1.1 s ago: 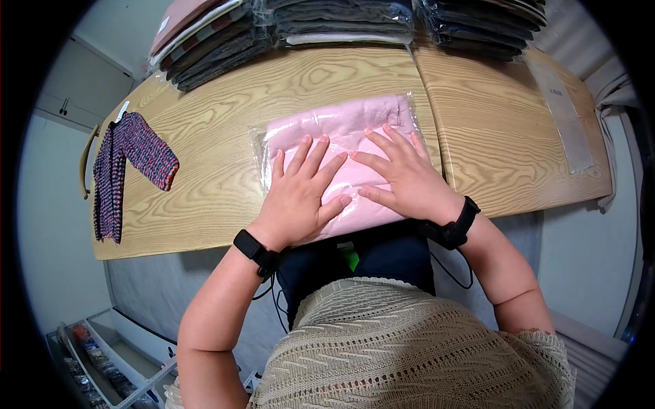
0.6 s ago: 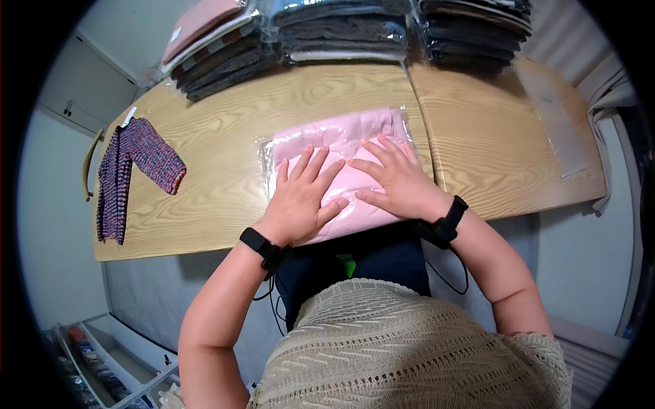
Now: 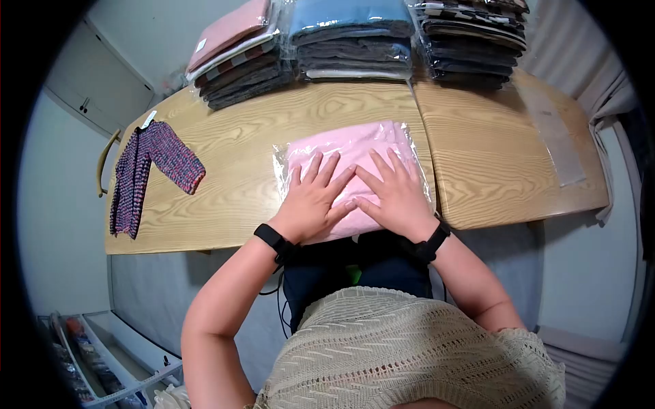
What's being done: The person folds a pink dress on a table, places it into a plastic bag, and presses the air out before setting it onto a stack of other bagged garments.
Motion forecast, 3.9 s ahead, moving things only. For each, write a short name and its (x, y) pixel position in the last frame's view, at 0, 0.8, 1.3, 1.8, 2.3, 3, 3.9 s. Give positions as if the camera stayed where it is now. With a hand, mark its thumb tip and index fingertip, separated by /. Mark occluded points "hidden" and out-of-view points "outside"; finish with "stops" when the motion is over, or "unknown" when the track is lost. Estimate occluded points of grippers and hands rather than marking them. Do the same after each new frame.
pink dress in a clear plastic bag: (354, 177) (354, 177) (354, 177) (350, 180) (352, 174) (353, 174) outside
left hand: (351, 203)/(350, 166) (351, 200)/(349, 167) (343, 194)/(345, 161) (290, 183)/(278, 182) (308, 194)/(300, 174) (302, 189)/(292, 178) (259, 180)/(261, 180)
right hand: (360, 197)/(359, 166) (358, 196)/(358, 167) (362, 200)/(364, 159) (390, 213)/(399, 168) (396, 198)/(412, 161) (394, 178)/(373, 171) outside

